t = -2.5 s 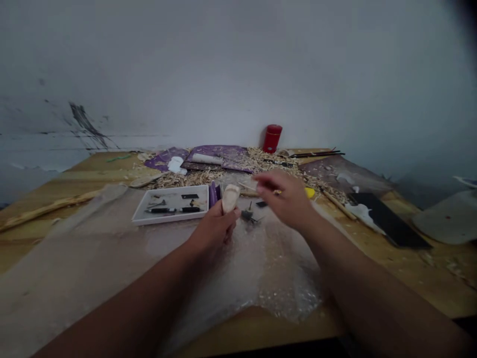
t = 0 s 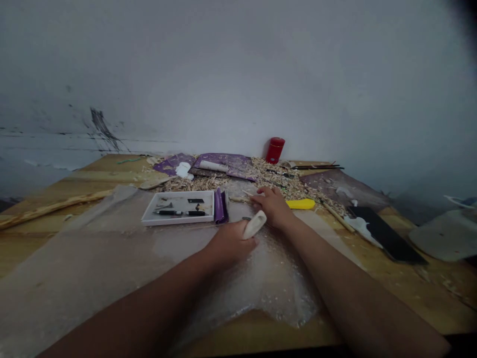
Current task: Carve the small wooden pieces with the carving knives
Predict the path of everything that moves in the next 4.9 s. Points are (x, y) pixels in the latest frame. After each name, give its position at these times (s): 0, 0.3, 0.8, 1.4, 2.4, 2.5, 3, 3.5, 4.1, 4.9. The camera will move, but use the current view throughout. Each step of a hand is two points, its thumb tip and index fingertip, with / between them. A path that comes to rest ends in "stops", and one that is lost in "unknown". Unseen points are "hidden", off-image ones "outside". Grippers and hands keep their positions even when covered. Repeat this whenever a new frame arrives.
small pale wooden spoon: (253, 226) (251, 222) (224, 201) (231, 208) (233, 217) (231, 215) (229, 209) (232, 213) (230, 212) (228, 208)
wooden-handled carving gouge: (242, 200) (245, 202) (262, 184) hidden (272, 231) (273, 238) hidden hidden (255, 258) (271, 235)
left hand: (254, 238)/(250, 238) (256, 236)/(250, 237) (237, 209)/(233, 213) (246, 215)/(239, 219) (252, 227)/(243, 240) (251, 224)/(244, 238) (249, 219)/(241, 233) (251, 226)/(242, 239) (251, 225)/(242, 236) (243, 218)/(236, 229)
right hand: (255, 206)/(251, 200) (254, 206)/(257, 203) (291, 185)/(288, 181) (258, 225)/(258, 220) (274, 231)/(272, 231) (271, 236)/(269, 238) (264, 232)/(263, 226) (274, 218)/(273, 228) (256, 247)/(250, 250) (263, 234)/(261, 231)

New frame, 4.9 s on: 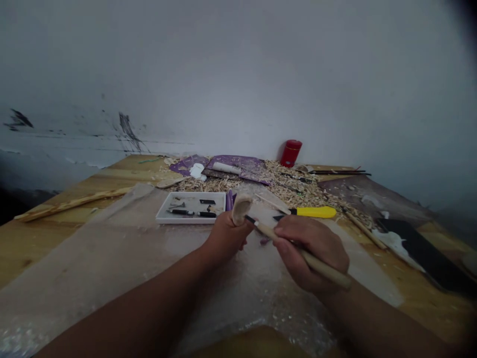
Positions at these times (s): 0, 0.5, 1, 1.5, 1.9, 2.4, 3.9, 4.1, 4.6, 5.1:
small pale wooden spoon: (240, 211) (245, 212) (243, 209) (245, 211) (246, 214) (243, 209) (240, 207) (240, 207) (245, 210) (256, 213)
wooden-handled carving gouge: (297, 251) (291, 250) (281, 243) (293, 248) (291, 256) (275, 253) (287, 222) (288, 220) (311, 209) (288, 212)
left hand: (255, 222)/(247, 234) (258, 224)/(251, 234) (261, 219)/(250, 225) (258, 221)/(256, 220) (258, 223)/(255, 227) (261, 225)/(251, 226) (258, 222)/(248, 219) (258, 224)/(247, 219) (260, 223)/(254, 222) (257, 222)/(253, 217)
right hand: (278, 243)/(276, 239) (273, 238)/(273, 244) (267, 233)/(266, 233) (276, 239)/(273, 237) (276, 243)/(274, 246) (262, 244)/(262, 251) (275, 219)/(275, 217) (276, 217)/(277, 217) (296, 199)/(295, 191) (272, 213)/(268, 205)

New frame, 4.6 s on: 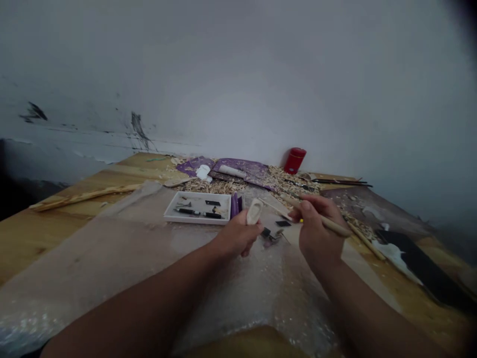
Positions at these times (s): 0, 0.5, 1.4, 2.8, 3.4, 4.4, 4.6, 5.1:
small pale wooden spoon: (253, 213) (263, 216) (253, 212) (240, 243) (238, 249) (253, 246) stops
wooden-handled carving gouge: (317, 216) (296, 218) (283, 221) (265, 243) (261, 245) (364, 221) (377, 215) (363, 211)
long crooked yellowish wooden stick: (88, 196) (88, 196) (88, 196) (82, 193) (76, 174) (295, 228) (294, 229) (285, 225)
left hand: (266, 226)/(260, 225) (263, 225)/(259, 220) (256, 209)/(257, 210) (119, 193)/(114, 184) (93, 177)/(77, 177) (280, 231)/(275, 237) (275, 232)/(267, 243) (263, 218)/(271, 243)
right hand: (303, 206)/(302, 198) (279, 217)/(275, 209) (264, 222)/(265, 220) (254, 241)/(250, 241) (252, 247)/(247, 243) (302, 208)/(298, 199) (309, 203)/(309, 190) (312, 203)/(305, 188)

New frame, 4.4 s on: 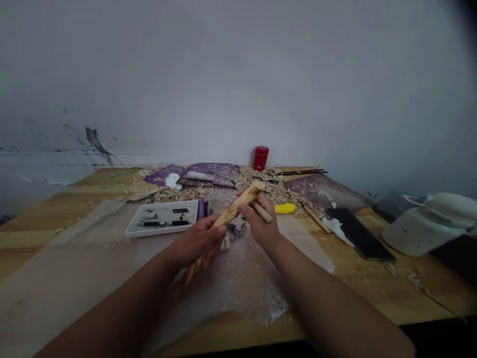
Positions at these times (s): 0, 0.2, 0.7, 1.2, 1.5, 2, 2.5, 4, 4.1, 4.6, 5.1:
wooden-handled carving gouge: (259, 209) (262, 203) (243, 199) (235, 203) (245, 202) (218, 214) (235, 208) (229, 221) (227, 222) (222, 228) (222, 228)
long crooked yellowish wooden stick: (223, 223) (220, 224) (208, 221) (199, 237) (201, 234) (192, 244) (195, 217) (180, 197) (179, 196) (175, 206) (177, 209)
yellow utility knife: (282, 208) (282, 208) (282, 208) (282, 208) (282, 208) (282, 208) (282, 208) (282, 208) (282, 208) (273, 207) (266, 207)
left hand: (228, 227)/(228, 233) (224, 229)/(220, 239) (215, 219)/(222, 239) (216, 219)/(231, 231) (215, 217)/(231, 221) (215, 216)/(224, 233) (200, 205)/(209, 229) (207, 209)/(206, 197) (206, 208)/(204, 197) (199, 202)/(206, 211) (204, 204)/(209, 213)
right hand: (241, 204)/(241, 196) (245, 199)/(248, 188) (247, 199)/(244, 186) (247, 195)/(248, 184) (254, 191)/(254, 183) (228, 222)/(232, 202) (237, 206)/(244, 197) (238, 219)/(230, 208) (236, 223)/(226, 211) (262, 212)/(258, 210) (270, 210)/(269, 208)

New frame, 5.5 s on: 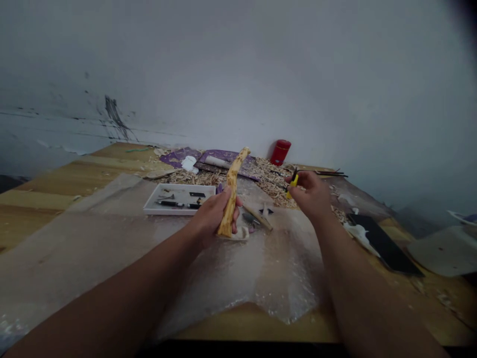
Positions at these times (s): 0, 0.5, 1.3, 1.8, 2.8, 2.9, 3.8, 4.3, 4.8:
long crooked yellowish wooden stick: (231, 191) (230, 194) (229, 193) (231, 195) (239, 202) (235, 200) (243, 203) (246, 198) (235, 196)
yellow utility knife: (292, 184) (248, 216) (255, 208) (255, 210) (266, 202) (261, 207) (286, 187) (270, 193) (264, 202)
left hand: (232, 188)/(241, 205) (229, 185)/(238, 207) (227, 184)/(238, 210) (228, 186)/(239, 212) (233, 191)/(246, 220) (231, 191)/(243, 220) (238, 197)/(249, 228) (242, 200)/(256, 216) (232, 191)/(244, 204)
right hand: (288, 188)/(289, 178) (246, 225)/(244, 212) (250, 210)/(256, 206) (250, 217)/(254, 212) (256, 206)/(259, 204) (252, 212)/(257, 210) (275, 188)/(275, 188) (266, 196)/(261, 193) (256, 204)/(254, 199)

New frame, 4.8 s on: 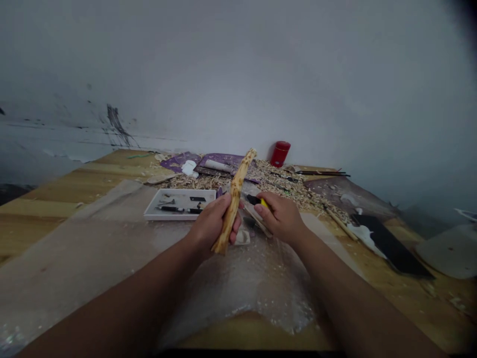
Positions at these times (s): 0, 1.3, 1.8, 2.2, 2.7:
long crooked yellowish wooden stick: (234, 199) (228, 201) (230, 194) (259, 220) (267, 237)
yellow utility knife: (263, 204) (255, 216) (278, 205) (281, 209) (281, 209)
left hand: (231, 194)/(243, 207) (227, 190)/(235, 210) (229, 191)/(237, 206) (262, 237)/(260, 238) (264, 258)/(262, 254)
right hand: (255, 207)/(254, 201) (244, 218)/(251, 214) (264, 204)/(271, 206) (289, 186)/(286, 188) (280, 190)/(282, 186)

